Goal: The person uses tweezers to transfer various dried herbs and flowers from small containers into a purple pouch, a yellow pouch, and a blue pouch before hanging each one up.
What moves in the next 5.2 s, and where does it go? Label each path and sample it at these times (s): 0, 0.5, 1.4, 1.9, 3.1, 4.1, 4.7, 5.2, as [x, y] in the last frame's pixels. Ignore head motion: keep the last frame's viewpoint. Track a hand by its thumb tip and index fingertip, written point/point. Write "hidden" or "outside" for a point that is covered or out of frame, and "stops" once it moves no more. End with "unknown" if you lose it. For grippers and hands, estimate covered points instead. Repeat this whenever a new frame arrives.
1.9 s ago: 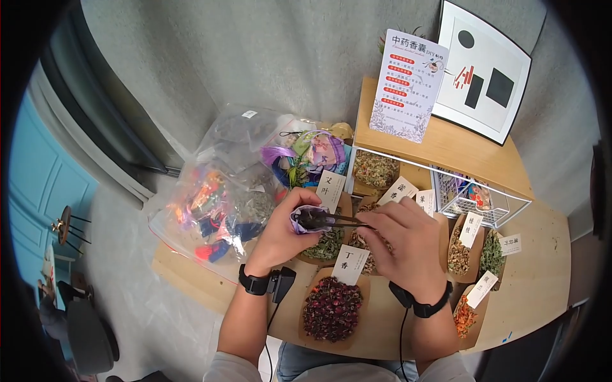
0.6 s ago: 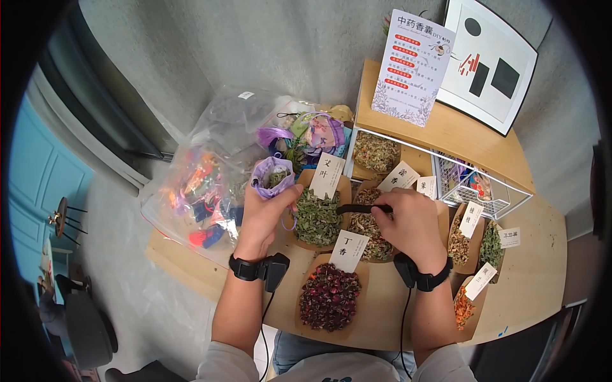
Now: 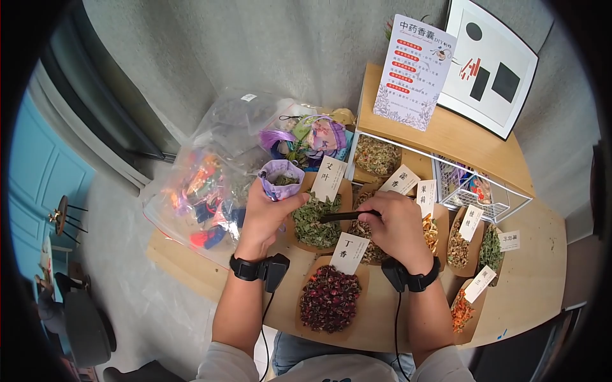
dark wooden tweezers: [352, 216] [349, 207] [322, 204] [346, 209] [351, 219] [334, 221] [340, 213] [436, 258]
lavender pouch with red and blue pattern: [281, 180] [273, 176] [281, 173] [288, 174] [296, 178] [306, 200] [304, 195] [341, 224]
left hand: [306, 196]/[293, 173] [298, 185]/[290, 172] [301, 186]/[290, 162] [302, 189]/[293, 166] [308, 196]/[297, 171] [324, 218]/[321, 185] [320, 218]/[317, 184] [352, 260]/[370, 218]
right hand: [363, 216]/[365, 213] [364, 212]/[361, 204] [338, 211]/[335, 203] [363, 213]/[359, 204] [366, 224]/[364, 217] [370, 238]/[363, 225] [372, 232]/[374, 221] [398, 287]/[417, 259]

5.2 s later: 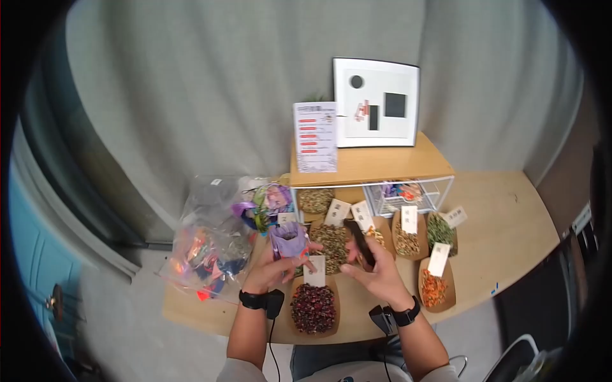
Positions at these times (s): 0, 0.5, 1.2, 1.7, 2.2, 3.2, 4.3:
dark wooden tweezers: [361, 244] [412, 267] [437, 258] [435, 262] [429, 250] [385, 136] [383, 243]
lavender pouch with red and blue pattern: [289, 240] [379, 288] [415, 284] [414, 277] [385, 275] [362, 154] [365, 148]
left hand: [301, 257]/[306, 233] [379, 292]/[377, 273] [387, 282]/[379, 272] [393, 279]/[391, 274] [331, 281]/[328, 279] [279, 302]/[271, 288] [275, 202]/[265, 187]
right hand: [342, 269]/[349, 249] [389, 288]/[397, 274] [427, 271]/[426, 264] [432, 267]/[434, 256] [425, 259]/[429, 254] [382, 151]/[388, 153] [381, 257]/[383, 251]

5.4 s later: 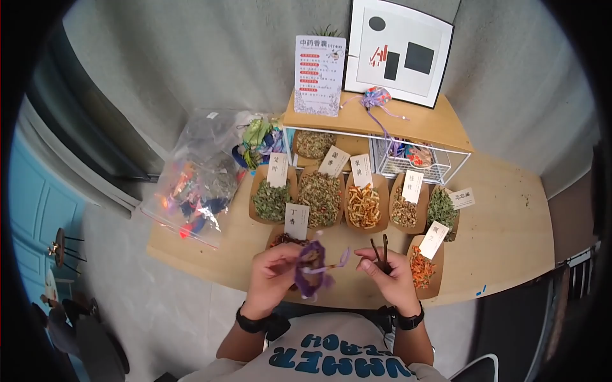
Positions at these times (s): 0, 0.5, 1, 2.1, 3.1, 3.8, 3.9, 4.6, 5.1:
dark wooden tweezers: [382, 255] [391, 264] [374, 252] [382, 267] [388, 285] [415, 256] [398, 254] [389, 249] [473, 242]
pink and purple pouch with tassel: [310, 268] [348, 274] [355, 263] [361, 275] [356, 283] [370, 267] [372, 267] [383, 270] [366, 252]
left hand: [302, 266]/[304, 253] [335, 270]/[340, 248] [349, 277]/[341, 272] [348, 291]/[354, 266] [368, 304]/[370, 266] [376, 273]/[380, 246] [375, 275]/[380, 247] [389, 274]/[394, 247] [379, 282]/[370, 223]
right hand: [361, 263]/[357, 252] [363, 270]/[379, 234] [364, 265]/[371, 234] [374, 273]/[378, 251] [364, 288]/[366, 265] [401, 273]/[414, 250] [389, 275]/[401, 249] [399, 272]/[409, 241] [474, 250]/[474, 248]

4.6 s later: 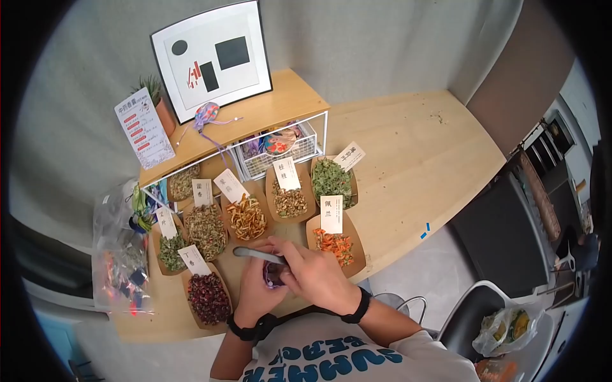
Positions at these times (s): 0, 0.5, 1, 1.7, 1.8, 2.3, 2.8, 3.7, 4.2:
dark wooden tweezers: [260, 255] [373, 197] [354, 184] [356, 180] [359, 175] [341, 180] [331, 195] [352, 177] [360, 162]
pink and purple pouch with tassel: [274, 274] [248, 265] [237, 262] [302, 197] [309, 191] [318, 182] [314, 191] [300, 191] [314, 180]
left hand: [287, 274]/[275, 248] [271, 289]/[239, 237] [259, 276]/[249, 249] [316, 214]/[308, 186] [321, 209]/[315, 181] [328, 199]/[322, 175] [323, 202]/[316, 180] [313, 203]/[306, 184] [324, 199]/[318, 176]
right hand: [288, 270]/[275, 239] [378, 204]/[380, 201] [361, 190]/[368, 192] [366, 185]/[368, 185] [367, 181]/[370, 180] [355, 185]/[357, 179] [345, 203]/[346, 193] [354, 180]/[360, 179] [366, 167]/[372, 166]

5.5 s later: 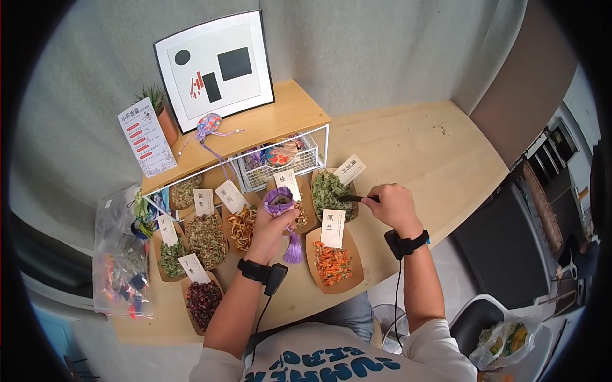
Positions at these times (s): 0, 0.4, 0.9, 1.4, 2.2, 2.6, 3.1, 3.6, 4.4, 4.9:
dark wooden tweezers: [357, 199] [346, 205] [351, 196] [332, 204] [348, 192] [353, 190] [341, 195] [341, 189] [350, 205] [348, 205]
pink and purple pouch with tassel: [279, 202] [286, 203] [303, 201] [318, 201] [300, 203] [306, 203] [314, 200] [302, 212] [290, 210] [297, 211]
left hand: [296, 211]/[291, 201] [297, 216]/[294, 201] [315, 215]/[309, 196] [326, 215]/[320, 192] [310, 217]/[304, 197] [316, 217]/[310, 196] [324, 215]/[317, 192] [311, 222]/[306, 200] [299, 224]/[297, 202] [307, 223]/[301, 200]
right hand: [365, 201]/[370, 199] [354, 209]/[361, 208] [358, 200]/[363, 199] [338, 209]/[340, 203] [353, 196]/[359, 194] [362, 194]/[368, 195] [351, 197]/[358, 194] [348, 196]/[352, 190] [357, 209]/[363, 209] [354, 209]/[357, 204]

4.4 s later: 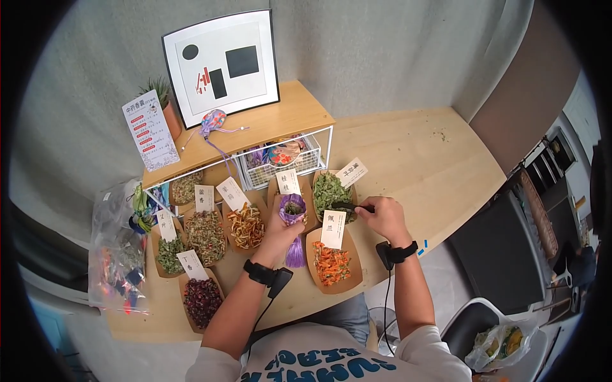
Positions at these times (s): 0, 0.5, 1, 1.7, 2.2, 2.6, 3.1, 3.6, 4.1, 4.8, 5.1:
dark wooden tweezers: [351, 206] [349, 206] [362, 205] [348, 204] [361, 184] [325, 217] [289, 265] [262, 291] [271, 282] [282, 279] [266, 154]
pink and purple pouch with tassel: [292, 209] [298, 210] [300, 209] [302, 210] [313, 204] [303, 217] [265, 261] [237, 301] [253, 299] [239, 298] [278, 223]
left hand: [300, 223]/[299, 201] [309, 223]/[303, 200] [308, 222]/[304, 199] [309, 225]/[306, 203] [324, 217]/[314, 197] [311, 227]/[304, 203] [282, 269]/[267, 243] [251, 315]/[243, 274] [241, 300]/[242, 295] [189, 292]/[200, 300] [207, 318]/[202, 311]
right hand: [358, 211]/[364, 210] [355, 210]/[358, 205] [370, 209]/[375, 211] [355, 210]/[360, 207] [368, 190]/[373, 190] [343, 223]/[347, 216] [310, 274]/[315, 270] [249, 304]/[243, 283] [261, 294]/[267, 288] [281, 283]/[290, 284] [256, 174]/[267, 181]

